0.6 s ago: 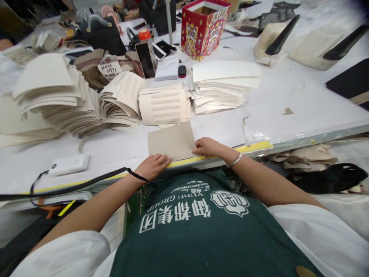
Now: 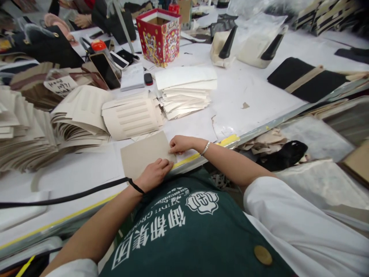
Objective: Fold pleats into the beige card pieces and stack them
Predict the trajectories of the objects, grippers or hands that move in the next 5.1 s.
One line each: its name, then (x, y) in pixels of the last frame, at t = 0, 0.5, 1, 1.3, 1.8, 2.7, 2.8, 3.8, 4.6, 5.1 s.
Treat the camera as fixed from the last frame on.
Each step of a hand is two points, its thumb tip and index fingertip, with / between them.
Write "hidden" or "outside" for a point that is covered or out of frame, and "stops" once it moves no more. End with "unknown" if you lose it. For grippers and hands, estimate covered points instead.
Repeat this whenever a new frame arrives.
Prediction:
translucent backing film: hidden hidden hidden hidden hidden hidden hidden hidden (82, 158) (216, 116)
left hand: (166, 171)/(173, 166) (173, 159)/(170, 160) (173, 159)/(171, 158) (171, 157)/(171, 156) (170, 164)/(176, 161) (171, 155)/(168, 152) (171, 155)/(168, 152) (150, 193)/(151, 183) (91, 169)/(98, 166) (148, 141)/(151, 141)
right hand: (170, 154)/(175, 155) (170, 149)/(172, 149) (168, 144)/(170, 144) (169, 148)/(172, 149) (169, 143)/(170, 144) (166, 135)/(165, 137) (165, 133)/(165, 135) (164, 181)/(158, 177) (157, 172)/(153, 162) (220, 103)/(219, 106)

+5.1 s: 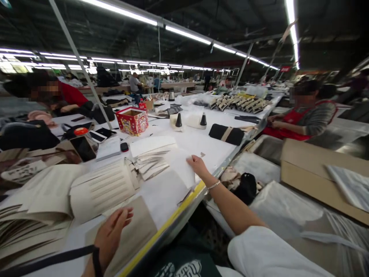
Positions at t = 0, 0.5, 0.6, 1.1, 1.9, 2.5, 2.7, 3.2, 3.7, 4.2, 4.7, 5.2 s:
beige pleated card: (124, 235) (124, 235) (124, 235) (124, 235) (124, 235) (126, 239) (126, 239) (125, 240) (124, 241) (125, 240) (127, 253) (125, 255)
translucent backing film: (186, 171) (191, 172) (192, 172) (179, 172) outside hidden hidden hidden hidden hidden hidden hidden
left hand: (128, 213)/(131, 211) (121, 262)/(121, 246) (122, 262)/(121, 247) (114, 268)/(113, 249) outside outside/(135, 265) outside/(119, 276) (135, 262)/(133, 256) (129, 259)/(124, 253) (119, 255)/(109, 262) (124, 255)/(117, 261) (127, 249)/(125, 242)
right hand: (185, 161)/(185, 162) (181, 181)/(181, 173) (182, 180)/(180, 176) (187, 166)/(177, 168) (147, 234)/(141, 230) (150, 260)/(139, 259) (155, 251)/(145, 250) (144, 254)/(137, 252) (139, 247)/(136, 240) (140, 238)/(144, 231) (139, 241)/(142, 238) (136, 238)/(134, 238)

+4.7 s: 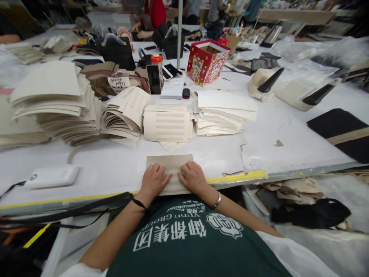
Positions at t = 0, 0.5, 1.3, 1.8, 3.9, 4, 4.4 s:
beige pleated card: (170, 174) (169, 175) (172, 176) (173, 180) (168, 166) (168, 166) (174, 172)
cream creasing stick: hidden hidden hidden hidden hidden (197, 22) (203, 151)
left hand: (168, 174)/(163, 174) (171, 172)/(170, 167) (163, 168)/(162, 160) (171, 172)/(169, 160) (164, 165)/(165, 152) (164, 164)/(163, 150) (178, 179)/(178, 159)
right hand: (180, 173)/(182, 173) (179, 170)/(177, 169) (189, 161)/(186, 159) (186, 181)/(183, 172) unknown

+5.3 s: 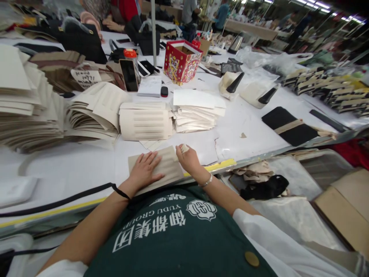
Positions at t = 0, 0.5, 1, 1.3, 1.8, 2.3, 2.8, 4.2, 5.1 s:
beige pleated card: (157, 169) (153, 173) (152, 173) (152, 173) (153, 172) (150, 175) stops
cream creasing stick: (183, 149) (185, 159) (148, 170) (141, 152) (188, 154) (153, 146) (168, 147) (163, 153) (169, 159)
left hand: (162, 175)/(161, 157) (145, 168)/(143, 153) (136, 176)/(139, 164) (137, 176)/(139, 164) (155, 178)/(153, 164) (152, 180)/(145, 163) (143, 172)/(139, 161) (136, 171)/(138, 160) (134, 173)/(138, 161)
right hand: (177, 147)/(177, 153) (175, 159)/(178, 162) (143, 172)/(142, 174) (139, 159)/(138, 161) (179, 156)/(179, 154) (146, 152)/(146, 153) (164, 152)/(167, 155) (154, 162)/(154, 163) (162, 167)/(163, 168)

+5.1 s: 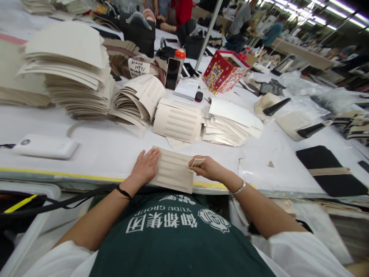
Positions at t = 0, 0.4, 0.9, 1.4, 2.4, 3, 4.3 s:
beige pleated card: (172, 170) (173, 169) (173, 168) (173, 167) (172, 163) (171, 162) (290, 163)
cream creasing stick: (197, 162) (179, 166) (179, 168) (184, 174) (187, 178) (206, 146) (285, 175)
left hand: (156, 163)/(162, 154) (155, 163)/(161, 154) (156, 163)/(161, 153) (157, 162)/(162, 152) (159, 158)/(164, 148) (166, 159)/(166, 149) (176, 134)/(176, 119)
right hand: (188, 168)/(187, 169) (173, 170)/(173, 171) (174, 173)/(172, 174) (177, 178)/(175, 178) (180, 180)/(177, 181) (199, 150)/(197, 152) (276, 170)/(275, 176)

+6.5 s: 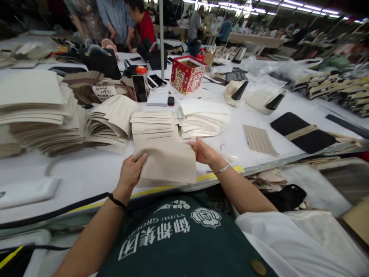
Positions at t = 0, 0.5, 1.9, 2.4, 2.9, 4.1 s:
beige sheet with white back: (166, 161) (169, 161) (175, 171) (174, 172) (167, 174) (166, 167)
translucent backing film: hidden hidden hidden hidden (162, 162) (73, 173)
left hand: (148, 156)/(148, 154) (148, 166)/(155, 163) (155, 173)/(149, 164) (155, 173)/(150, 165) (148, 172)/(146, 164) (86, 172)/(52, 157)
right hand: (194, 138)/(181, 147) (198, 162)/(194, 163) (158, 176)/(159, 179) (154, 175)/(155, 178) (176, 157)/(176, 161) (193, 181)/(188, 165)

